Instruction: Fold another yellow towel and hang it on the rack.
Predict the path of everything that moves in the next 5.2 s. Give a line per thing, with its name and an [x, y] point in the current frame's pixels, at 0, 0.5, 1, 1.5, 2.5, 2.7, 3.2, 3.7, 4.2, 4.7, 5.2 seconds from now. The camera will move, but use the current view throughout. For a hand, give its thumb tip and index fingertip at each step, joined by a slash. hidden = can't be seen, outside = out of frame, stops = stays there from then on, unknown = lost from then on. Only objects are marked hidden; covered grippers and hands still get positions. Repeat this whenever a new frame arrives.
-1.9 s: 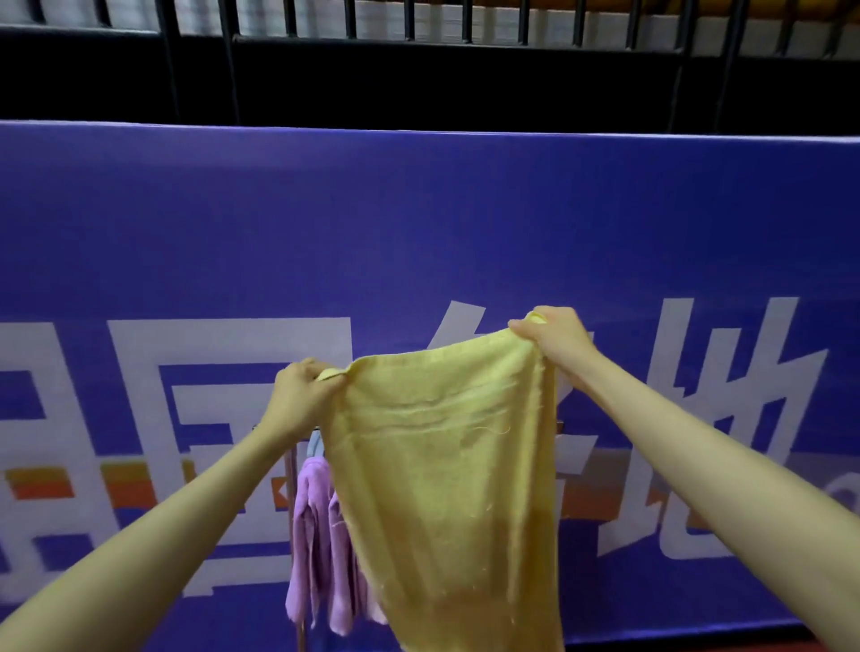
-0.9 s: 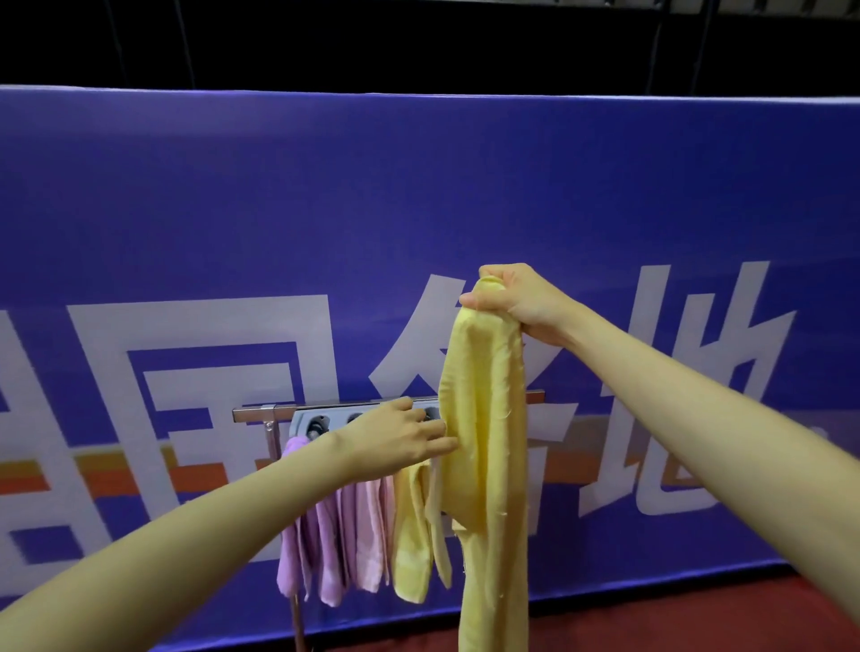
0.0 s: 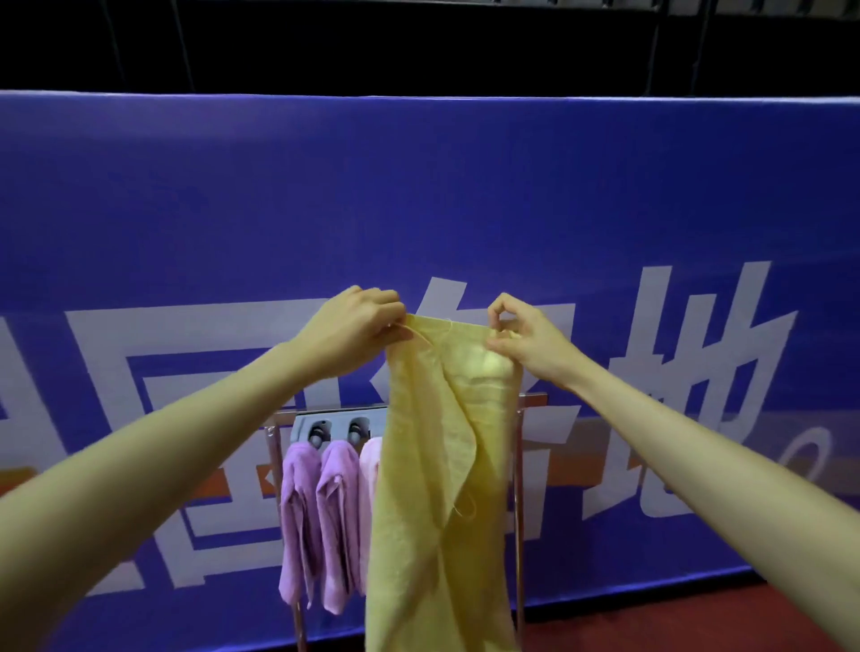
pale yellow towel: [443, 491] [373, 480] [386, 501] [408, 507] [426, 512] [431, 513] [438, 519] [403, 511] [392, 503] [389, 499] [420, 446]
left hand: [410, 330]/[391, 330] [392, 321]/[376, 317] [355, 347]/[335, 339] [366, 353]/[341, 352] [376, 386]/[416, 386] [383, 393]/[426, 388] [401, 408]/[391, 401] [405, 380]/[384, 376] [391, 358]/[369, 357] [390, 345]/[375, 331] [393, 374]/[407, 378]
right hand: [489, 342]/[496, 335] [409, 387]/[399, 379] [422, 375]/[440, 394] [443, 367]/[463, 379] [444, 354]/[451, 361] [441, 353]/[451, 363] [450, 386]/[449, 373] [431, 380]/[440, 363] [411, 379]/[409, 354] [419, 351]/[408, 351] [413, 270]/[403, 270]

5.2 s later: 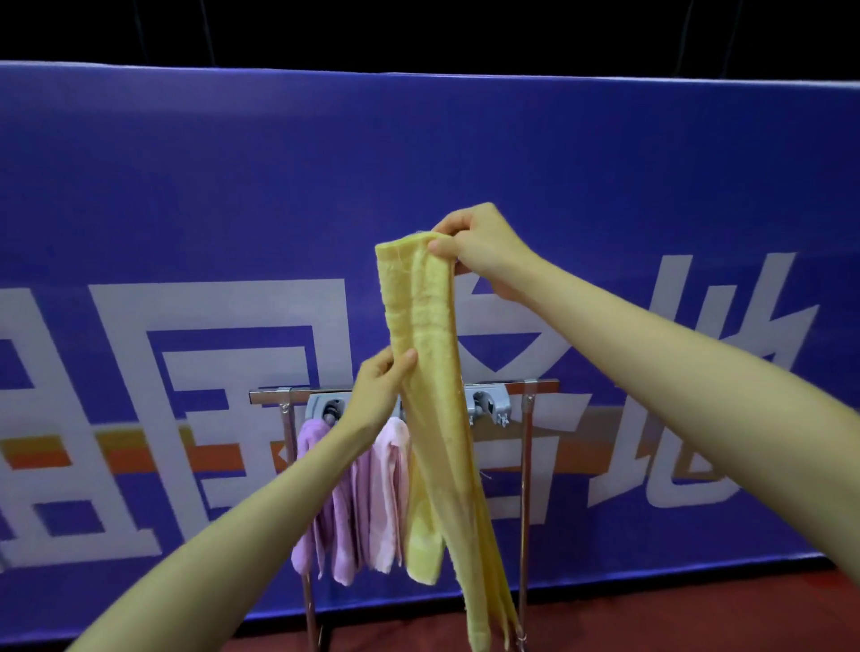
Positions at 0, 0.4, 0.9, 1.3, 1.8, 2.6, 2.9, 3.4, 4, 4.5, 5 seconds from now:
pale yellow towel: [438, 423] [472, 434] [429, 388] [385, 353] [396, 405] [456, 450] [491, 451] [488, 437] [471, 441] [472, 463] [467, 462]
left hand: [412, 352]/[427, 357] [467, 427]/[472, 427] [416, 352]/[428, 362] [416, 286]/[420, 308] [413, 336]/[404, 354] [428, 411]/[418, 424] [461, 426]/[450, 429] [469, 403]/[462, 413] [462, 400]/[455, 405] [458, 406]/[453, 408] [417, 437]/[426, 443]
right hand: [436, 249]/[426, 248] [499, 219]/[489, 222] [537, 289]/[534, 296] [489, 356]/[493, 360] [428, 360]/[424, 365] [465, 410]/[474, 415] [497, 413]/[505, 410] [496, 418]/[487, 415] [484, 409]/[486, 418] [481, 417]/[478, 414] [470, 415]/[465, 417]

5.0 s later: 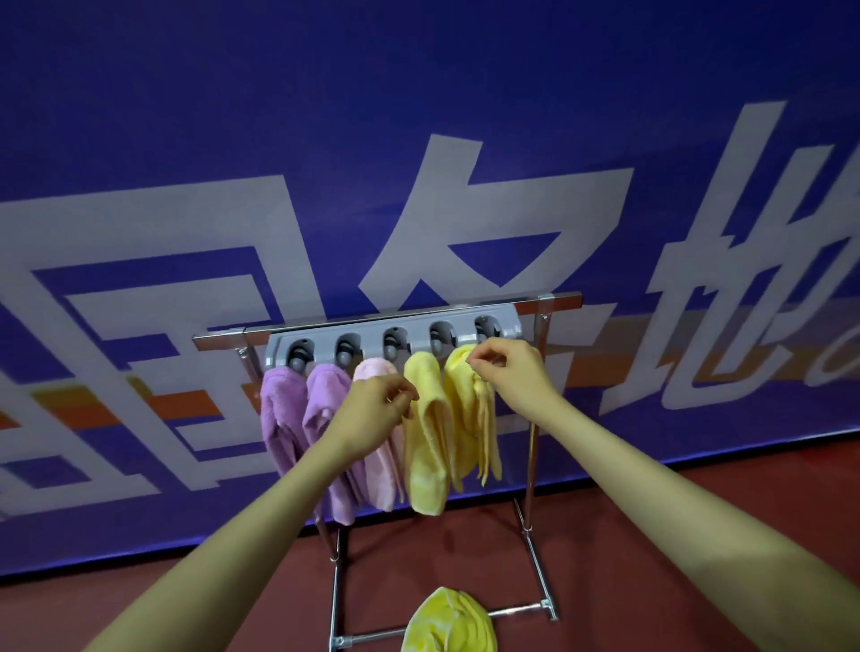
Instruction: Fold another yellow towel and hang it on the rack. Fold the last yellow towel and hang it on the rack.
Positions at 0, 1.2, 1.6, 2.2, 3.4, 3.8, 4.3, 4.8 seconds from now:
bright yellow towel with white trim: [449, 625] [449, 625] [449, 625] outside outside outside outside outside
left hand: [404, 394]/[416, 401] [387, 618]/[395, 622] outside outside outside outside outside outside
right hand: [473, 360]/[467, 364] [452, 615]/[440, 616] outside outside outside/[445, 651] outside/[424, 648] outside outside

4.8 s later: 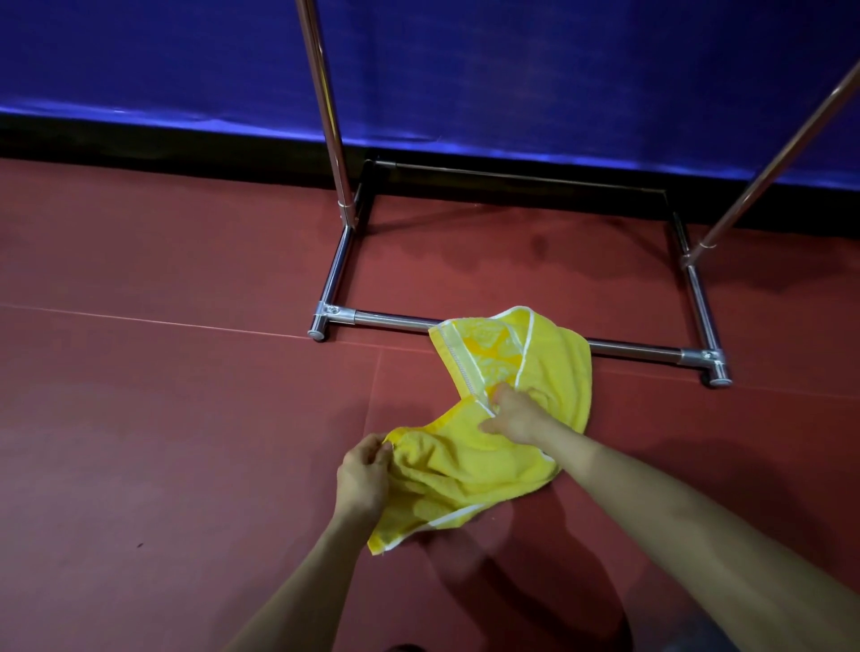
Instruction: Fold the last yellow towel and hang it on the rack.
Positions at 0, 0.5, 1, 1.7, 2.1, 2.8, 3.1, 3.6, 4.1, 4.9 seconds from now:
bright yellow towel with white trim: [477, 433] [493, 430] [502, 377] hidden hidden hidden hidden hidden hidden hidden
left hand: [389, 446]/[402, 450] [427, 458]/[410, 465] [410, 337]/[408, 351] unknown
right hand: [480, 427]/[494, 413] [498, 374]/[502, 376] [578, 313]/[587, 314] unknown

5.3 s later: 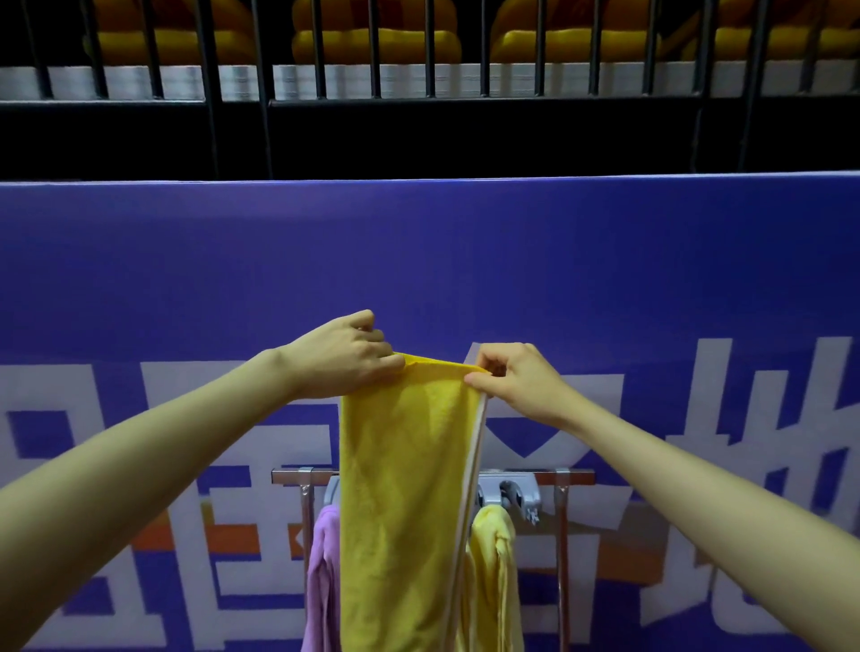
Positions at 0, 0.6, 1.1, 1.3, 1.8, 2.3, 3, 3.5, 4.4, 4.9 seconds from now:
bright yellow towel with white trim: [406, 511] [497, 521] [458, 516] [460, 511] [490, 514] [469, 513] [430, 514] [468, 513] [445, 529] [427, 521]
left hand: [375, 377]/[387, 367] [446, 377]/[405, 396] [438, 372]/[438, 367] [426, 379]/[430, 366] [438, 400]/[471, 399] [479, 400]/[451, 393] [454, 368]/[428, 372] [443, 391]/[420, 367] [474, 492]/[453, 494] [408, 508]/[409, 518]
right hand: [465, 376]/[482, 386] [511, 362]/[530, 363] [515, 363]/[516, 365] [501, 358]/[503, 360] [494, 362]/[495, 365] [486, 377]/[487, 378] [467, 379]/[455, 373] [472, 318]/[478, 306] [473, 314]/[477, 306] [507, 302]/[517, 295]

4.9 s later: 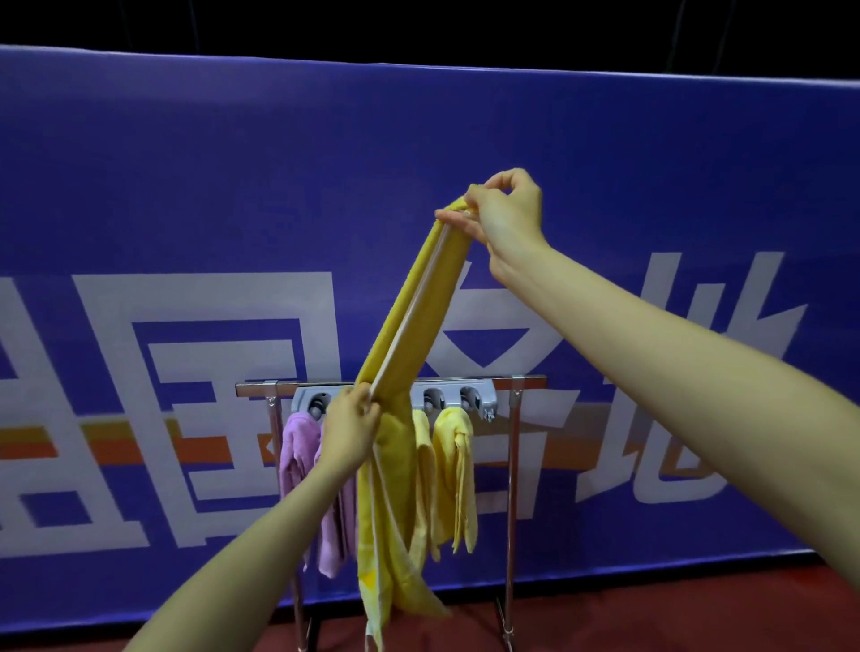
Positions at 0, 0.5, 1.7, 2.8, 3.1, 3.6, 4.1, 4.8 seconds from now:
bright yellow towel with white trim: [390, 410] [335, 311] [422, 348] [473, 322] [462, 303] [449, 311] [440, 309] [453, 318]
left hand: [372, 404]/[373, 412] [293, 293]/[295, 272] [362, 272]/[365, 269] [412, 448]/[414, 456] [384, 421]/[395, 414] [364, 459]/[372, 446] [321, 471]/[324, 469] [358, 496]/[357, 494]
right hand: [470, 193]/[480, 185] [545, 287]/[548, 285] [422, 257]/[426, 256] [479, 278]/[491, 270] [485, 264]/[510, 256] [469, 275]/[491, 270] [455, 279]/[472, 273] [473, 277]/[491, 272]

